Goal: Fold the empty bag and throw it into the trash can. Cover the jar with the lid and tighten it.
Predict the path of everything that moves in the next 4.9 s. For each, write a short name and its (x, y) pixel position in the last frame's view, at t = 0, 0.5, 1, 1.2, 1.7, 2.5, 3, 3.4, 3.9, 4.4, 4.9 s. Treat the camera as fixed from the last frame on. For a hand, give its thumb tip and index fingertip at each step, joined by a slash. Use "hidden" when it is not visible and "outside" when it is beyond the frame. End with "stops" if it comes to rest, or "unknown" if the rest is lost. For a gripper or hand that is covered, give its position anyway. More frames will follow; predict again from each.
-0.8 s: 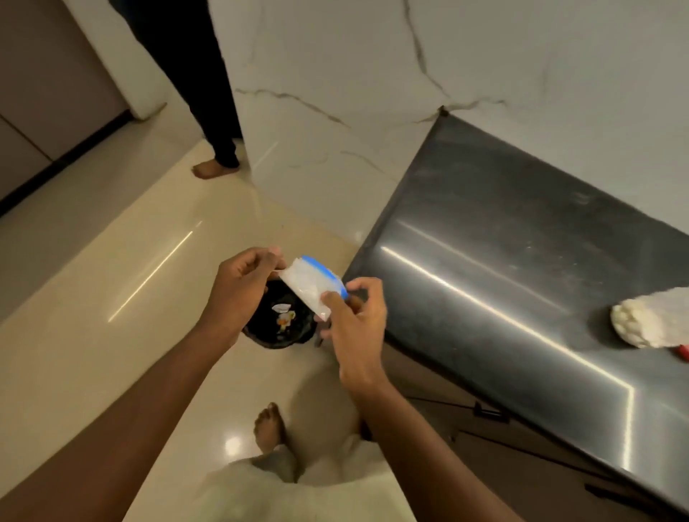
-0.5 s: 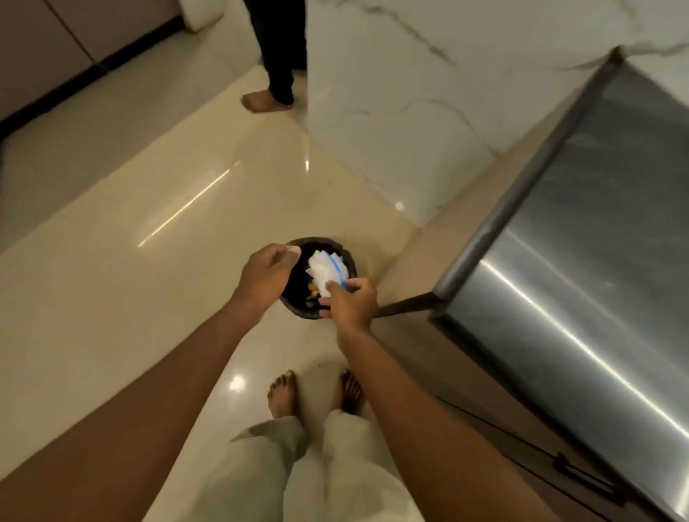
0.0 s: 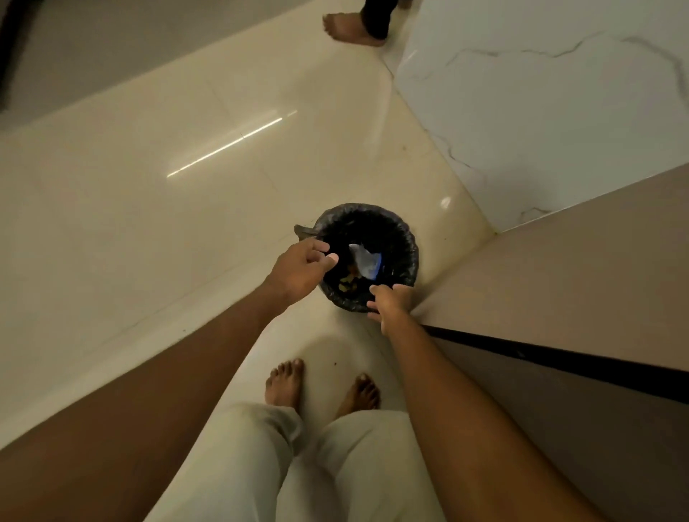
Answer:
left hand: (335, 256)/(329, 252) (353, 332)/(362, 307) unknown
right hand: (372, 291)/(393, 290) (438, 319)/(464, 284) unknown

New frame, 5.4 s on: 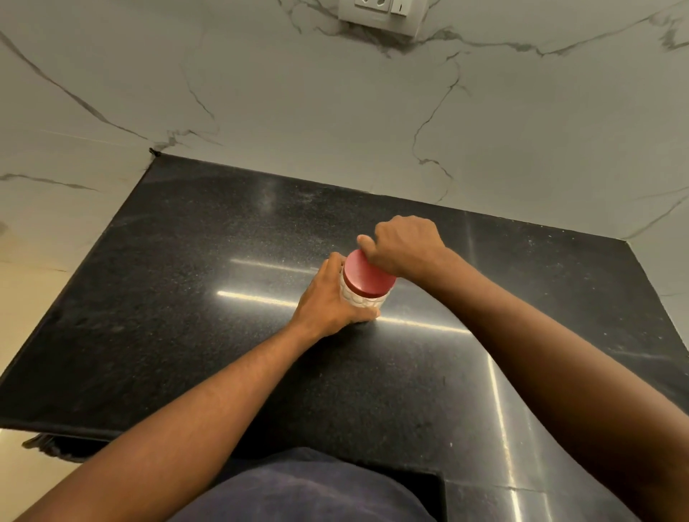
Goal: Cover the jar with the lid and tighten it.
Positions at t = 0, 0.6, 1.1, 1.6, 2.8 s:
clear plastic jar with white contents: (363, 293) (363, 294) (359, 292) (359, 293) (320, 225)
round red jar lid: (369, 272) (367, 275) (364, 270) (364, 271) (325, 200)
left hand: (381, 313)/(354, 267) (381, 313)/(354, 266) (382, 314)/(353, 267) (380, 317)/(351, 268) (316, 250)/(311, 203)
right hand: (360, 232)/(390, 249) (347, 239)/(387, 259) (356, 296)/(375, 257) (351, 295)/(390, 270) (305, 233)/(333, 198)

